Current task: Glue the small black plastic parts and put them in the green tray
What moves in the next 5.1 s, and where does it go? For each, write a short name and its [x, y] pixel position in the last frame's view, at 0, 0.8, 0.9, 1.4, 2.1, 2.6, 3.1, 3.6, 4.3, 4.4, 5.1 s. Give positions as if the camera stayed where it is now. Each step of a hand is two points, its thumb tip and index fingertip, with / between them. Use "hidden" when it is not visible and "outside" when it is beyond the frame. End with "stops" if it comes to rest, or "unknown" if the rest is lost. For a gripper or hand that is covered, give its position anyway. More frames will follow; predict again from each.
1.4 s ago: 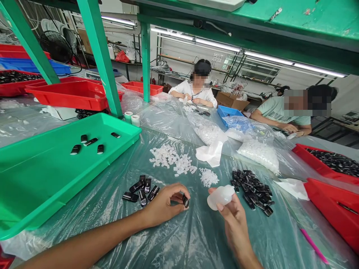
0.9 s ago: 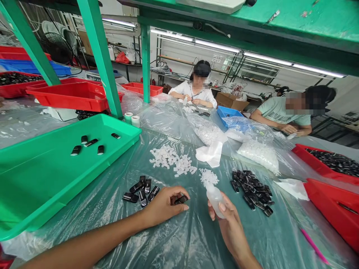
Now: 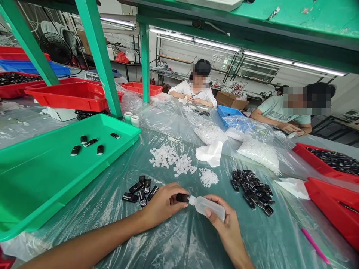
translucent glue bottle: [209, 207] [210, 210] [209, 210] [212, 208] [208, 211] [221, 199] [213, 204] [208, 208] stops
right hand: [206, 208]/[204, 202] [205, 212]/[205, 203] [206, 211]/[205, 204] [213, 208]/[208, 202] [204, 213]/[204, 205] [224, 202]/[218, 189] [216, 204]/[210, 194] [206, 208]/[202, 200] [203, 210]/[200, 203] stops

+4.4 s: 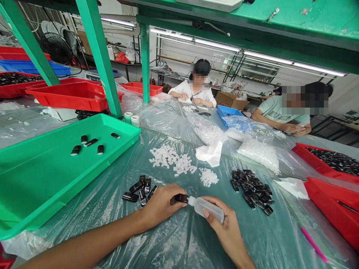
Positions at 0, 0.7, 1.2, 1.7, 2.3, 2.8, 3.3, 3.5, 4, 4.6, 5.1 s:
translucent glue bottle: [208, 208] [209, 208] [207, 209] [208, 208] [211, 206] [210, 208] [208, 211] [208, 210] [220, 192] [229, 195] [229, 195]
left hand: [187, 204]/[189, 198] [188, 202]/[189, 197] [187, 203]/[189, 199] [187, 204]/[189, 197] [189, 203]/[190, 197] [188, 202]/[190, 195] [188, 204]/[191, 199] [189, 204]/[191, 199] [188, 199]/[188, 197] [191, 210]/[192, 205] [190, 208]/[192, 209]
right hand: [204, 209]/[200, 202] [206, 210]/[202, 202] [203, 211]/[201, 202] [204, 210]/[201, 202] [210, 206]/[204, 200] [207, 210]/[203, 202] [203, 213]/[200, 203] [204, 212]/[201, 203] [219, 196]/[219, 183] [238, 192]/[244, 180] [195, 171]/[189, 170]

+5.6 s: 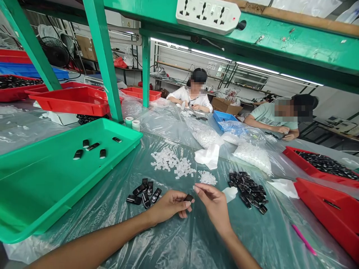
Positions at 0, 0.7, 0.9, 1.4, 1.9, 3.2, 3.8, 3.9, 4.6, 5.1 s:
small black plastic part: [188, 198] [190, 197] [188, 198] [189, 197] [189, 198] [188, 197] [187, 201] [187, 200] [163, 168] [97, 150]
tiny white plastic insert: [194, 187] [190, 194] [189, 196] hidden hidden hidden hidden hidden hidden hidden
tiny white plastic insert: hidden hidden hidden hidden [198, 191] [191, 195] hidden hidden hidden hidden
left hand: [192, 202]/[194, 207] [192, 201]/[190, 214] [192, 202]/[187, 215] [192, 200]/[189, 212] [193, 202]/[190, 213] [193, 202]/[196, 211] [194, 207]/[194, 212] [194, 206]/[194, 211] [163, 160]/[167, 156] [136, 162]/[138, 152]
right hand: [197, 188]/[194, 186] [195, 201]/[191, 193] [194, 199]/[189, 194] [205, 188]/[202, 191] [200, 191]/[199, 192] [195, 201]/[192, 192] [193, 203]/[190, 195] [193, 203]/[190, 195] [211, 207]/[213, 218] [209, 210]/[213, 225]

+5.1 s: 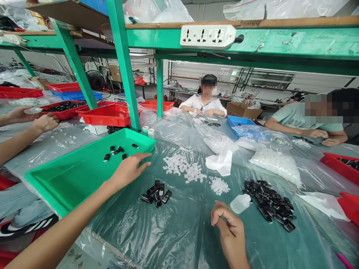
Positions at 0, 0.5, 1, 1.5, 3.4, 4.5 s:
translucent glue bottle: [240, 203] [240, 203] [240, 203] [240, 203] hidden [227, 195]
small black plastic part: [167, 197] [167, 197] [167, 191] [188, 193] [192, 195] [195, 197]
left hand: [150, 164]/[151, 155] [164, 188]/[171, 186] [172, 196]/[172, 195] [198, 196]/[200, 193] [199, 201]/[200, 199] [199, 202]/[200, 199]
right hand: [216, 213]/[219, 227] [218, 215]/[221, 234] [213, 216]/[213, 233] [210, 217]/[210, 233] unknown

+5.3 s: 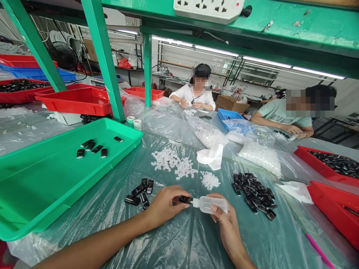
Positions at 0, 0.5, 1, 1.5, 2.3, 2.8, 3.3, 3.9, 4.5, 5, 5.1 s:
right hand: [211, 203]/[208, 200] [211, 205]/[209, 201] [211, 207]/[210, 202] [209, 210]/[209, 203] [211, 210]/[209, 204] [211, 209]/[209, 204] [210, 211]/[210, 204] [215, 206]/[213, 203] [215, 205]/[212, 200] [213, 208]/[212, 203] [214, 208]/[212, 203]

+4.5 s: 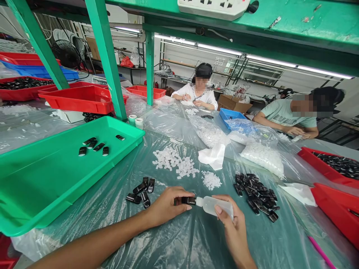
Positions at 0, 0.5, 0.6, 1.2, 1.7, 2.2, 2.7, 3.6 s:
left hand: [194, 207]/[198, 198] [194, 208]/[197, 202] [194, 208]/[197, 202] [193, 208]/[194, 203] [191, 208]/[192, 205] [191, 207]/[196, 203] [192, 205]/[200, 196] [192, 207]/[196, 199]
right hand: [216, 205]/[214, 201] [215, 209]/[214, 203] [216, 208]/[214, 204] [218, 205]/[212, 201] [212, 212]/[210, 204] [209, 213]/[209, 204] [213, 211]/[213, 204] [213, 208]/[212, 202]

